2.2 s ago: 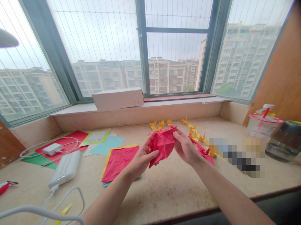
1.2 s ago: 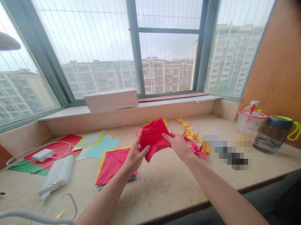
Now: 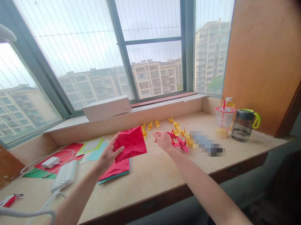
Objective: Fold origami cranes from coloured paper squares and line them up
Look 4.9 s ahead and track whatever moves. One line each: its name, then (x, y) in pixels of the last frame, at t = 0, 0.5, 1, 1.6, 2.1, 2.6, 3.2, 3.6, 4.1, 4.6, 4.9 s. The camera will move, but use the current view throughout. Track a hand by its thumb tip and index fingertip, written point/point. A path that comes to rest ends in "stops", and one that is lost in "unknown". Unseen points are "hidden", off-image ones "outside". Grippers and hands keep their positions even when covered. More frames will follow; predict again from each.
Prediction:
creased red paper square: (130, 143) (118, 164) (118, 164) (118, 164) (118, 164) (118, 164) (118, 164) (118, 164) (118, 165) (114, 160) (113, 159)
red origami crane: (174, 144) (174, 144) (174, 144) (171, 143) (169, 142) (148, 137) (150, 144) (154, 143) (154, 142) (156, 146) (161, 143)
yellow paper square: (103, 163) (103, 163) (103, 163) (103, 163) (103, 163) (103, 163) (103, 163) (103, 163) (103, 163) (115, 159) (122, 156)
left hand: (126, 146)/(121, 133) (108, 159)/(107, 149) (124, 165)/(128, 158) (126, 165)/(130, 158) (129, 154)/(130, 155) (148, 148)/(148, 140) (145, 150)/(147, 147) (135, 148)/(131, 148) (127, 149)/(127, 149) (122, 143)/(124, 143) (120, 143)/(124, 141)
right hand: (154, 133)/(153, 136) (150, 141)/(150, 143) (149, 143)/(149, 145) (160, 140)/(160, 140) (170, 144)/(170, 144) (149, 137)/(149, 138) (150, 142)/(150, 146) (154, 141)/(154, 143) (155, 141)/(154, 143) (154, 143)/(155, 144) (138, 145)/(138, 145)

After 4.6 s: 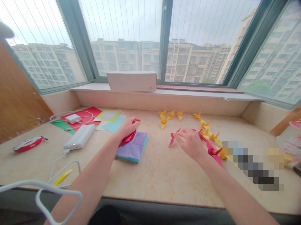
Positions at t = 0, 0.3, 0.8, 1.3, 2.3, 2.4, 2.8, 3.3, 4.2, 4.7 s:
creased red paper square: (128, 137) (126, 137) (124, 137) (122, 145) (127, 142) stops
red origami crane: (173, 137) (180, 136) (180, 136) (180, 136) (171, 137) (170, 137) (164, 138) (164, 139) (171, 130) (167, 137)
yellow paper square: (128, 136) (136, 136) (133, 142) (142, 119) (145, 123) stops
left hand: (138, 123)/(141, 122) (137, 121)/(141, 120) (136, 120)/(140, 120) (146, 130)/(147, 130) (156, 133)/(158, 130) (159, 136)/(162, 131) (167, 144)/(171, 137) (167, 142)/(169, 140) (165, 133)/(162, 134) (170, 142)/(163, 143)
right hand: (176, 135)/(175, 136) (158, 131)/(156, 130) (141, 119)/(143, 115) (154, 111)/(153, 109) (178, 138)/(174, 134) unknown

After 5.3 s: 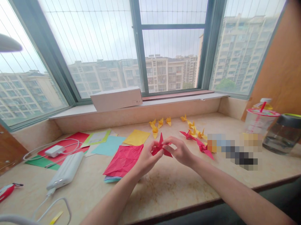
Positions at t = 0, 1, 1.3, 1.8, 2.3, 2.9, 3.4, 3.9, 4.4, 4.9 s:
red origami crane: (160, 147) (160, 147) (162, 145) (164, 145) (159, 142) (158, 141) (158, 142) (160, 144) (166, 141) (169, 134)
left hand: (165, 150)/(163, 147) (163, 146)/(162, 144) (163, 148)/(164, 144) (164, 148)/(164, 146) (158, 143)/(159, 140) (159, 143)/(159, 141) (158, 143)/(159, 142) (166, 151)/(164, 146) (162, 148)/(163, 147) (160, 145)/(156, 145)
right hand: (164, 147)/(162, 147) (167, 141)/(164, 138) (168, 135)/(168, 130) (167, 137)/(167, 129) (163, 144)/(159, 142) (163, 143)/(161, 145) (163, 144)/(161, 140) (165, 142)/(162, 143) (167, 138)/(165, 143) (170, 134)/(169, 133)

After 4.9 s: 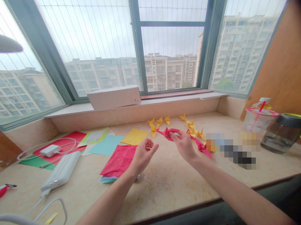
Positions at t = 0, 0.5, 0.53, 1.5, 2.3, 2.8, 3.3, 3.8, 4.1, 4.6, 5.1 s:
red origami crane: (168, 134) (157, 141) (158, 142) (160, 140) (158, 146) (156, 145) (157, 146) (158, 145) (158, 144) (159, 147) (161, 142)
left hand: (159, 145)/(155, 145) (159, 145)/(158, 144) (159, 145)/(159, 145) (161, 146)/(161, 141) (158, 143)/(156, 139) (161, 145)/(160, 145) (160, 145)/(157, 145) (159, 147)/(159, 142) (150, 140)/(158, 143) (159, 146)/(157, 145) (161, 147)/(158, 138)
right hand: (169, 134)/(168, 133) (160, 147)/(160, 140) (160, 146)/(160, 140) (165, 144)/(163, 143) (163, 148)/(159, 144) (163, 148)/(158, 143) (163, 144)/(160, 140) (162, 144)/(158, 146) (162, 144)/(159, 146) (162, 149)/(162, 155) (162, 142)/(159, 146)

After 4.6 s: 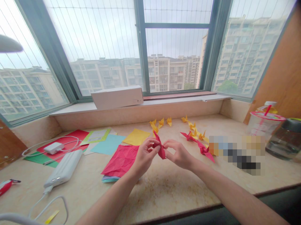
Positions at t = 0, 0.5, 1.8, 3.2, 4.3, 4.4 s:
red origami crane: (160, 148) (163, 143) (160, 141) (161, 145) (159, 145) (157, 146)
left hand: (161, 146)/(159, 145) (162, 148)/(160, 139) (160, 144)/(157, 139) (157, 145)/(157, 146) (159, 143)/(160, 146) (158, 143)/(160, 146)
right hand: (163, 150)/(163, 155) (164, 143)/(161, 147) (168, 140)/(165, 141) (167, 142)/(164, 133) (164, 151)/(161, 138) (165, 151)/(161, 145)

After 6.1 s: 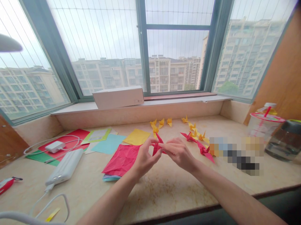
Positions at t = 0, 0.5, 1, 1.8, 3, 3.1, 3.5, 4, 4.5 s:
left hand: (161, 149)/(160, 145) (163, 151)/(160, 142) (161, 148)/(161, 144) (160, 149)/(162, 140) (160, 143)/(160, 144) (162, 146)/(160, 144) (157, 146)/(157, 138) (159, 148)/(156, 147) (158, 146)/(160, 144)
right hand: (164, 152)/(157, 146) (164, 149)/(159, 144) (165, 147)/(159, 144) (165, 148)/(160, 144) (167, 143)/(163, 141) (167, 144)/(162, 141) (166, 144)/(161, 141) (166, 143)/(163, 140) (168, 140)/(165, 138)

